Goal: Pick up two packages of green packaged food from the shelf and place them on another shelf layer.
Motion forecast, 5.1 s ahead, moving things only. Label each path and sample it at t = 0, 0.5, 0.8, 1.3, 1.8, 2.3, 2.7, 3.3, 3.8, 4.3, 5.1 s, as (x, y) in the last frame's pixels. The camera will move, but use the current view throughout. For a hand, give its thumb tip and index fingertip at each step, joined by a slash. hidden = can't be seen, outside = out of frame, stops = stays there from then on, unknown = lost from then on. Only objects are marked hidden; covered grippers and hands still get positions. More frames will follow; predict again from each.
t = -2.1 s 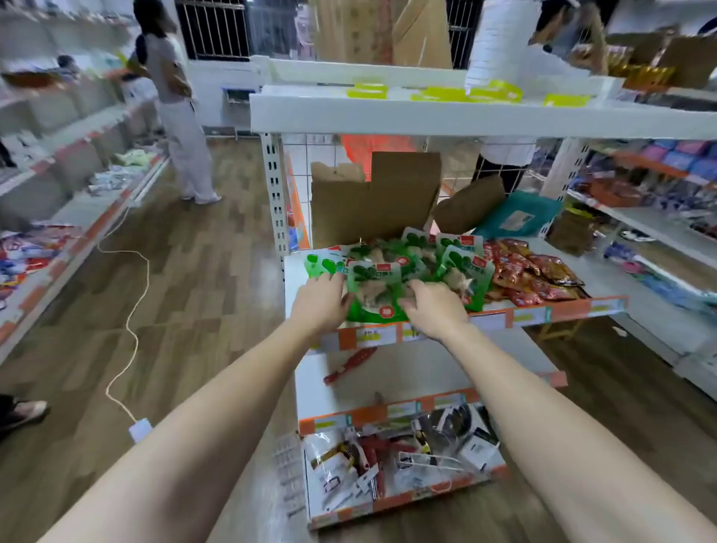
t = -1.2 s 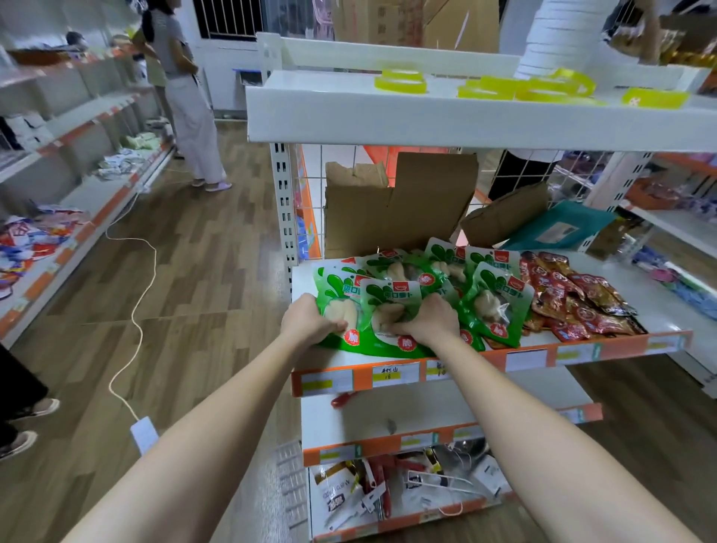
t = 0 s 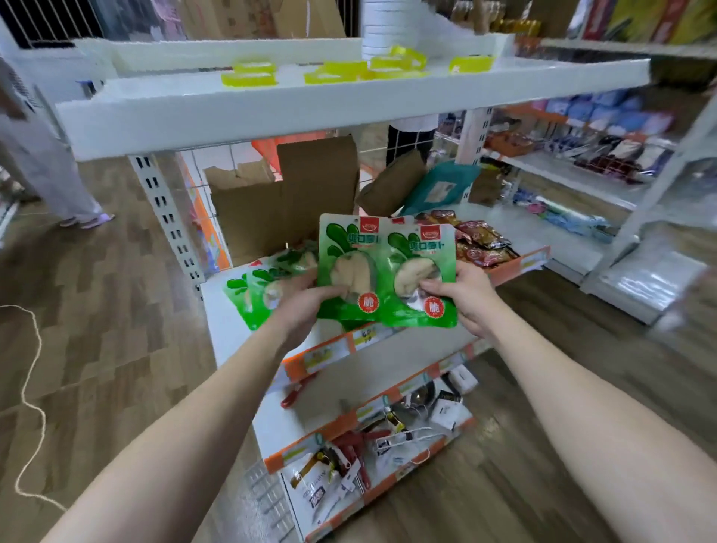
green snack packet: (353, 269) (608, 347) outside outside outside outside outside outside outside outside outside
green snack packet: (418, 275) (708, 388) outside outside outside outside outside outside outside outside outside
left hand: (345, 297)/(344, 278) (577, 364)/(579, 347) (675, 426)/(679, 415) outside outside outside outside outside outside outside outside
right hand: (421, 292)/(423, 275) (700, 405)/(700, 384) outside outside outside outside outside outside outside outside outside

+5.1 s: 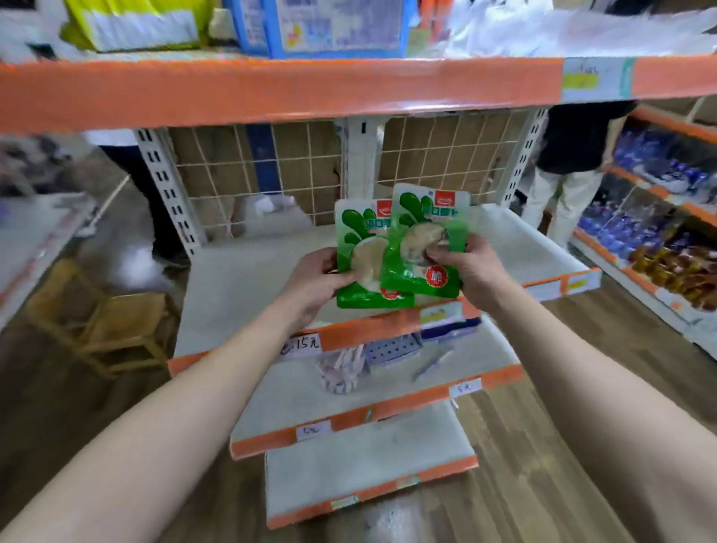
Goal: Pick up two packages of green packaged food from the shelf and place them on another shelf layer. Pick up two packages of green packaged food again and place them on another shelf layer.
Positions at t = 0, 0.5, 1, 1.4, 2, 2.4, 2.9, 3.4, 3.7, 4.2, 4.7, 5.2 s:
green snack packet: (363, 255) (287, 251) (267, 253) (267, 247) (261, 248) (245, 221) (245, 221) (245, 221) hidden hidden hidden hidden
green snack packet: (425, 242) (352, 244) (336, 247) (342, 245) (329, 240) (270, 259) (268, 267) (263, 267) (260, 260) stops
left hand: (360, 280)/(360, 259) (282, 273)/(267, 254) (266, 267)/(259, 251) (270, 270)/(263, 246) (250, 266)/(235, 247) (228, 277)/(230, 267) (223, 283)/(231, 271) (227, 282)/(232, 268) (226, 281)/(230, 268) (223, 284)/(225, 273) (216, 287)/(205, 269) (4, 406)/outside
right hand: (425, 258)/(429, 243) (354, 258)/(354, 239) (336, 256)/(338, 238) (341, 254)/(343, 237) (330, 250)/(332, 233) (270, 265)/(276, 249) (266, 277)/(275, 247) (261, 277)/(273, 246) (260, 271)/(270, 242) (262, 271)/(278, 239) (247, 277)/(251, 248) (27, 393)/(24, 348)

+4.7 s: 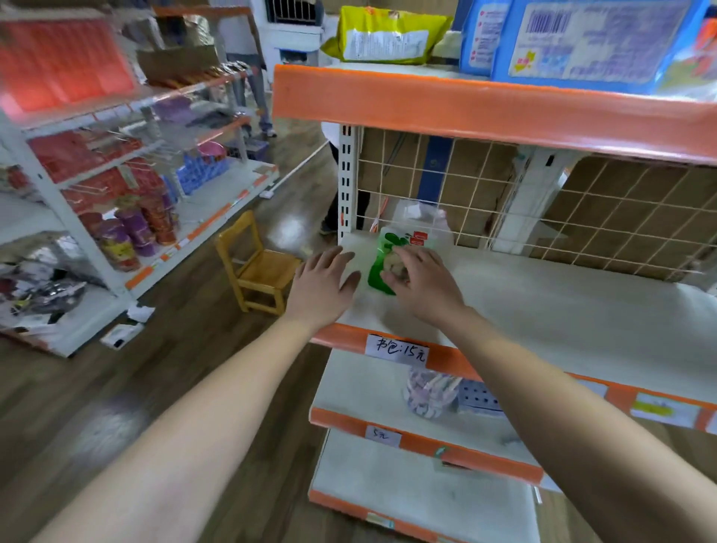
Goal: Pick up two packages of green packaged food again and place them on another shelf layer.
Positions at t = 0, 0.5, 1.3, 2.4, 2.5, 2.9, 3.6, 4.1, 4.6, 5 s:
left hand: (357, 270)/(353, 252) (203, 301)/(189, 278) outside outside outside outside outside outside outside outside
right hand: (384, 271)/(396, 247) (218, 298)/(225, 266) outside outside outside outside outside outside outside outside

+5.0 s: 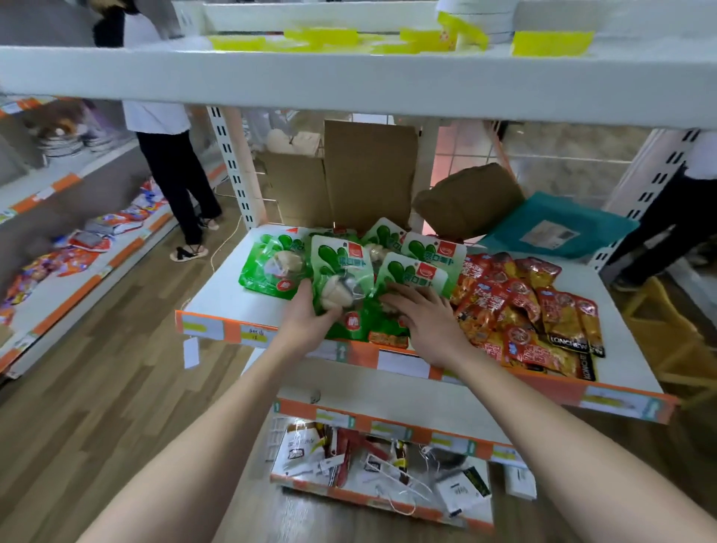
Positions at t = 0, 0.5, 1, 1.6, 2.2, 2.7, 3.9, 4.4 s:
green snack packet: (341, 287) (342, 286) (340, 285) (353, 288) (653, 379) outside outside hidden
green snack packet: (404, 289) (399, 300) (404, 301) (440, 311) outside outside hidden hidden
left hand: (340, 310)/(328, 289) (337, 302)/(334, 284) (331, 306)/(335, 283) (337, 302)/(340, 283) (626, 389)/(635, 356) outside outside unknown
right hand: (405, 314)/(380, 297) (393, 296)/(415, 283) (381, 314)/(418, 307) (424, 322)/(447, 299) outside outside unknown

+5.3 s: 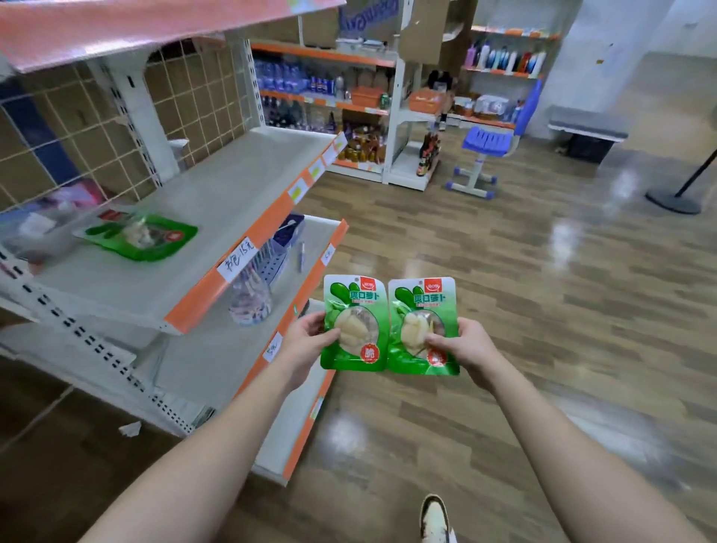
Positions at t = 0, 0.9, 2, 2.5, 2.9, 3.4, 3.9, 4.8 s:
green snack packet: (355, 322) (252, 193) (161, 226) (159, 225) (158, 223) (143, 249) (143, 249) hidden
green snack packet: (422, 326) (283, 190) (189, 205) (186, 211) (174, 208) (150, 257) (145, 266) (132, 263)
left hand: (338, 337)/(337, 319) (242, 219)/(222, 206) (144, 246)/(116, 227) (159, 245)/(111, 229) (160, 242)/(104, 225) (107, 245)/(79, 242) (108, 243)/(80, 241) (155, 242)/(122, 246)
right hand: (425, 341)/(429, 329) (307, 190)/(301, 182) (206, 195)/(199, 182) (204, 195)/(196, 184) (194, 192)/(188, 181) (175, 230)/(175, 210) (175, 248)/(152, 217) (194, 214)/(173, 196)

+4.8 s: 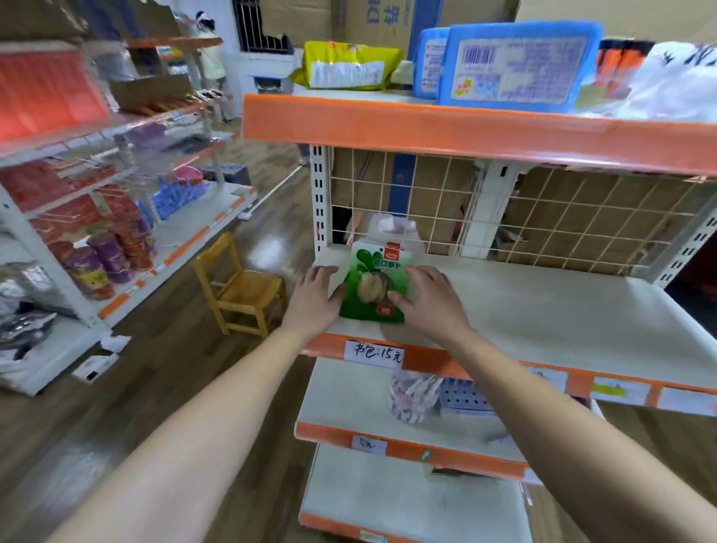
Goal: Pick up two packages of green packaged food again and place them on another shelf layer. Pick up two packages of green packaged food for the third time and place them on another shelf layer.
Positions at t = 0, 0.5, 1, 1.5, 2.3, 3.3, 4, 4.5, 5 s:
left hand: (344, 283)/(338, 268) (247, 332)/(233, 306) outside outside outside outside outside outside outside
right hand: (391, 291)/(407, 268) (266, 320)/(272, 289) (10, 372)/(24, 335) outside outside outside outside outside outside

